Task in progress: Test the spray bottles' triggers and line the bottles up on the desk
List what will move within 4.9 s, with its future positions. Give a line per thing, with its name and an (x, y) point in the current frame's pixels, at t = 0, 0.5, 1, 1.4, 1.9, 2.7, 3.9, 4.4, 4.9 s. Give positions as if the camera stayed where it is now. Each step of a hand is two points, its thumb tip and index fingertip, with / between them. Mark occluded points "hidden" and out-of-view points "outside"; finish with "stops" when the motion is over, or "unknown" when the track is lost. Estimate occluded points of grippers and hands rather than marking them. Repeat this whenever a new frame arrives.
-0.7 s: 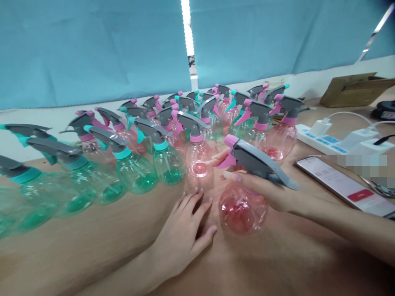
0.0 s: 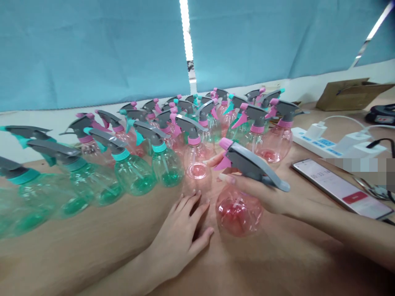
right hand: (219, 174)/(226, 175) (222, 174)/(222, 173) (237, 179)/(233, 175) (240, 180)/(241, 177) unknown

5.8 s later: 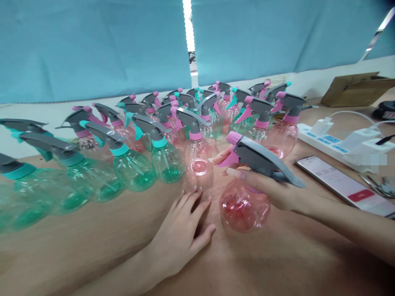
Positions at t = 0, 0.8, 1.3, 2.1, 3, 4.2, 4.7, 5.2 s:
pink spray bottle: (249, 189) (251, 189) (249, 191) (251, 190) (250, 195) (227, 143) (226, 140) (226, 140)
left hand: (211, 225)/(211, 201) (212, 224)/(211, 199) (212, 225)/(211, 200) (213, 225)/(212, 200) (213, 223)/(211, 199) (211, 222)/(211, 198) (210, 222)/(211, 198) (237, 213)/(243, 198)
right hand: (227, 170)/(241, 173) (222, 175)/(230, 168) (224, 180)/(226, 167) (240, 179)/(249, 176) (230, 195)/(234, 169) (224, 151)/(233, 128) (233, 147)/(238, 129) (258, 130)/(270, 121)

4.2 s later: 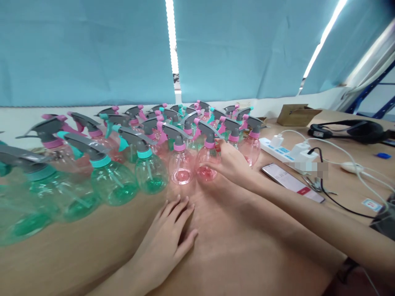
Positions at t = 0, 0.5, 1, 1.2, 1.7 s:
pink spray bottle: (233, 137) (233, 137) (233, 137) (237, 143) (259, 169)
left hand: (195, 230)/(195, 207) (195, 230)/(195, 206) (218, 218)/(223, 203) (226, 211)/(231, 198) (236, 201)/(227, 173)
right hand: (205, 162)/(213, 142) (213, 159)/(217, 143) (232, 144)/(241, 137) (226, 145)/(233, 141) (242, 175)/(248, 163)

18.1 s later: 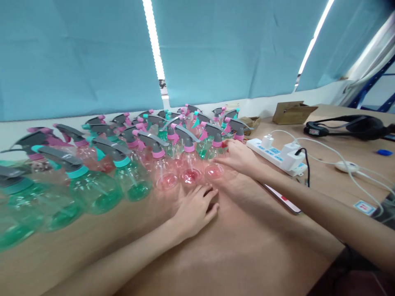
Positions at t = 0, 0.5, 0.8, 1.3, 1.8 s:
pink spray bottle: (237, 136) (237, 136) (237, 136) (237, 144) hidden
left hand: (216, 205)/(218, 193) (219, 198)/(222, 188) (223, 197)/(228, 188) (225, 197)/(232, 189) (226, 200)/(231, 192)
right hand: (213, 159)/(220, 147) (223, 154)/(227, 147) (247, 147)/(250, 146) (228, 155)/(229, 137) unknown

